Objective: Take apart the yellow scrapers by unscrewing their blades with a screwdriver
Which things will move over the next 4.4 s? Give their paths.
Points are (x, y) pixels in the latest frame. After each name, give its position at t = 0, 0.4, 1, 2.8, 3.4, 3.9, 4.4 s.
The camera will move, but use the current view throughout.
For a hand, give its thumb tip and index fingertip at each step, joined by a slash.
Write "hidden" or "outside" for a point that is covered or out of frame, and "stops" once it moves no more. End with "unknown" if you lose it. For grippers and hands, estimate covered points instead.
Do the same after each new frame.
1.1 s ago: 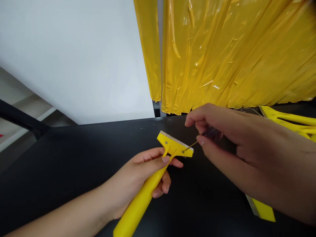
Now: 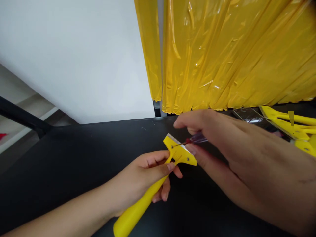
yellow scraper with narrow head: (151, 191) (151, 191) (151, 191) (152, 165) (164, 161) (154, 151) (69, 171)
small screwdriver with red collar: (191, 140) (199, 140) (197, 138) hidden hidden hidden hidden
yellow scraper with wide head: hidden hidden hidden hidden (237, 137) (250, 147) (241, 146)
short blade with yellow clamp plate: (178, 142) (184, 147) (184, 147) (175, 137) (176, 143) (198, 141) (198, 141)
long blade with yellow clamp plate: hidden hidden hidden hidden (212, 119) (213, 118) (204, 104)
left hand: (178, 159)/(181, 175) (180, 162)/(182, 176) (181, 161)/(182, 175) (168, 160)/(169, 170) (160, 167)/(165, 152) (150, 159)/(158, 144) (161, 165)/(161, 141)
right hand: (177, 136)/(178, 129) (200, 139)/(192, 133) (197, 138)/(191, 132) unknown

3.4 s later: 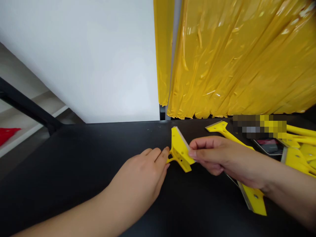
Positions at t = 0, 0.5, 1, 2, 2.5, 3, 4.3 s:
yellow scraper with narrow head: (170, 160) (160, 151) (89, 163) stops
yellow scraper with wide head: (236, 140) (247, 151) (240, 149) (160, 178) stops
short blade with yellow clamp plate: (182, 144) (201, 144) (201, 144) (214, 130) (215, 127) (215, 127) hidden
long blade with yellow clamp plate: (215, 124) (215, 124) (207, 111) (175, 141) (177, 142) stops
left hand: (167, 165)/(170, 152) (158, 158)/(165, 144) (171, 161)/(169, 141) (171, 152)/(173, 166) (173, 152)/(175, 169) (172, 152)/(174, 169) (175, 151)/(175, 169)
right hand: (186, 149)/(192, 157) (229, 127)/(231, 132) (218, 133)/(232, 140) (216, 132)/(209, 127) unknown

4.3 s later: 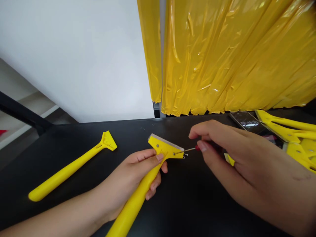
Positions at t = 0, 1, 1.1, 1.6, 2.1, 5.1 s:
small screwdriver with red collar: (200, 147) (207, 147) (208, 147) (207, 146) (210, 141) (201, 141)
yellow scraper with wide head: (144, 186) (150, 186) (149, 186) (148, 187) (148, 188) (154, 200)
long blade with yellow clamp plate: (167, 142) (174, 142) (175, 142) (174, 143) (176, 144) (187, 156)
left hand: (165, 152)/(165, 170) (169, 157)/(167, 166) (169, 156)/(166, 165) (168, 156)/(165, 166) (169, 158)/(165, 168) (179, 171)/(177, 178)
right hand: (202, 146)/(191, 140) (206, 148)/(191, 139) (204, 146)/(189, 134) (204, 152)/(191, 135) (209, 141)/(206, 128) (203, 143)/(184, 133)

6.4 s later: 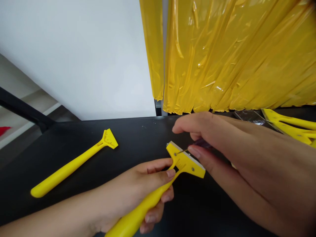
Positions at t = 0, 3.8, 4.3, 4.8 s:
small screwdriver with red collar: (197, 144) hidden (227, 177) (223, 172)
left hand: (179, 171)/(178, 179) (176, 175)/(181, 184) (179, 175)/(187, 177) (179, 175)/(186, 175)

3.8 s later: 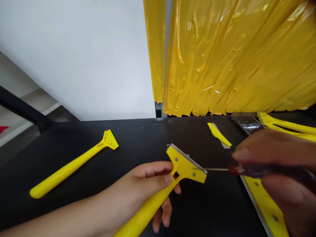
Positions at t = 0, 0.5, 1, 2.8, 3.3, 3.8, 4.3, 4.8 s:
long blade with yellow clamp plate: (189, 158) (191, 160) (190, 160) (190, 161) (191, 161) (191, 161) (192, 161) (184, 152)
left hand: (177, 175)/(181, 184) (179, 175)/(187, 177) (179, 175)/(186, 176) (179, 176)/(183, 174) (179, 177)/(183, 175) (178, 176)/(182, 174) (178, 175)/(183, 173) (180, 177)/(187, 179)

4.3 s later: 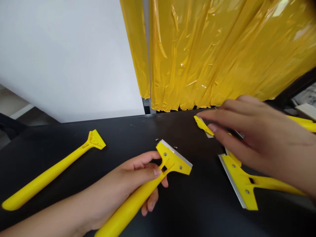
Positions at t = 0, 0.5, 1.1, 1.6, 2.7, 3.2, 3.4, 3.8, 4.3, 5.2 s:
yellow scraper with wide head: (141, 195) (144, 196) (144, 195) (146, 204) (130, 194) (125, 188) (123, 185) (144, 152) (153, 155) (153, 159)
long blade with yellow clamp plate: (177, 153) (169, 145) (177, 153) (188, 168) (185, 155) (184, 158) (186, 174) (178, 202) (180, 204) (182, 205)
left hand: (165, 167)/(170, 165) (166, 168)/(172, 169) (165, 169)/(171, 171) (168, 182)/(178, 177) (162, 163)/(150, 178) (155, 150)/(145, 170) (147, 145)/(143, 164) (142, 161)/(159, 146) (148, 160)/(161, 143) (153, 162)/(160, 147)
right hand: (213, 128)/(199, 117) (177, 180)/(171, 152) (179, 177)/(169, 147) (179, 165)/(185, 180) (181, 149)/(193, 163) (180, 150)/(190, 166) (185, 169)/(193, 180) (185, 193)/(189, 204) (185, 187)/(178, 186) (186, 158)/(166, 145)

